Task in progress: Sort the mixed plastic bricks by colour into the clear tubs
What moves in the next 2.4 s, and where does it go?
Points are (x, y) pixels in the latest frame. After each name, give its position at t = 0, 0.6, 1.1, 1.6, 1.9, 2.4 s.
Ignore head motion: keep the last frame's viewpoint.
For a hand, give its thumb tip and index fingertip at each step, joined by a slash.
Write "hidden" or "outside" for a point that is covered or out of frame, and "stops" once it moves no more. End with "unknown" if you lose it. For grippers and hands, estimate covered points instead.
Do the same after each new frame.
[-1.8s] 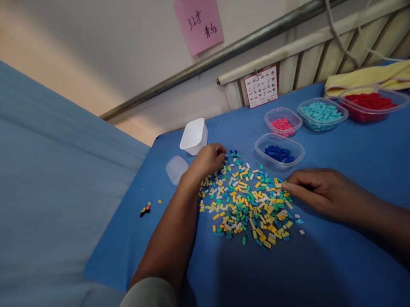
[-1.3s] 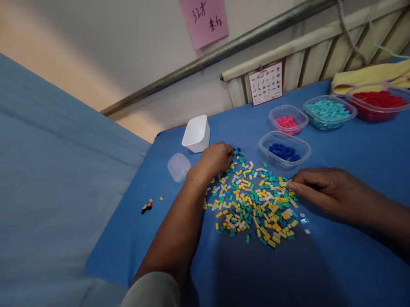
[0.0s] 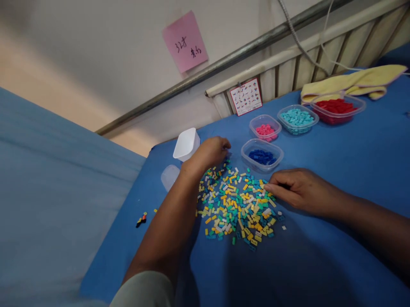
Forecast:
few small dark blue bricks: hidden hidden hidden (224, 150) (243, 142) hidden
left hand: (225, 152)/(231, 148) (224, 162)/(231, 161) (223, 162)/(229, 161) (223, 150)/(225, 148) (243, 142)/(245, 141) (271, 168)/(271, 159)

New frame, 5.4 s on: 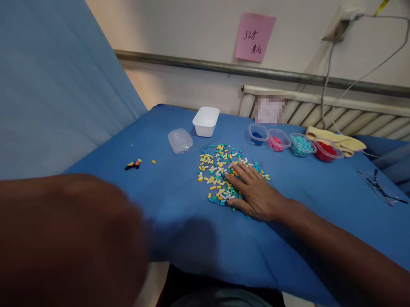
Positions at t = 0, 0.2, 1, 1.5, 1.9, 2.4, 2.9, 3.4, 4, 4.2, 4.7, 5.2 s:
empty clear plastic tub: (180, 141) (180, 141) (180, 141) (180, 141) (180, 141) (179, 141) (184, 129) (231, 151) (245, 156) (251, 163) (277, 168) (278, 162)
right hand: (227, 204)/(224, 175) (214, 186)/(213, 163) (248, 208)/(243, 178) (234, 168)/(230, 153) (234, 184)/(235, 163) (229, 168)/(227, 156) (248, 165)/(245, 162) (264, 154)/(267, 147) (263, 173)/(258, 168) (262, 169)/(258, 166) (289, 169)/(290, 167) (270, 180)/(261, 172)

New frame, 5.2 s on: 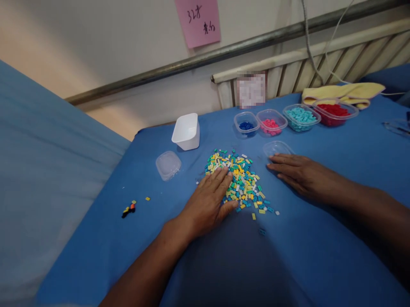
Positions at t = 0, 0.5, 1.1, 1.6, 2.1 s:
left hand: (238, 203)/(231, 175) (254, 181)/(246, 161) (290, 234)/(272, 185) (267, 212)/(258, 179) (237, 202)/(224, 171)
right hand: (278, 177)/(265, 169) (284, 165)/(273, 154) (283, 168)/(270, 156) (282, 177)/(273, 169) (264, 207)/(263, 210)

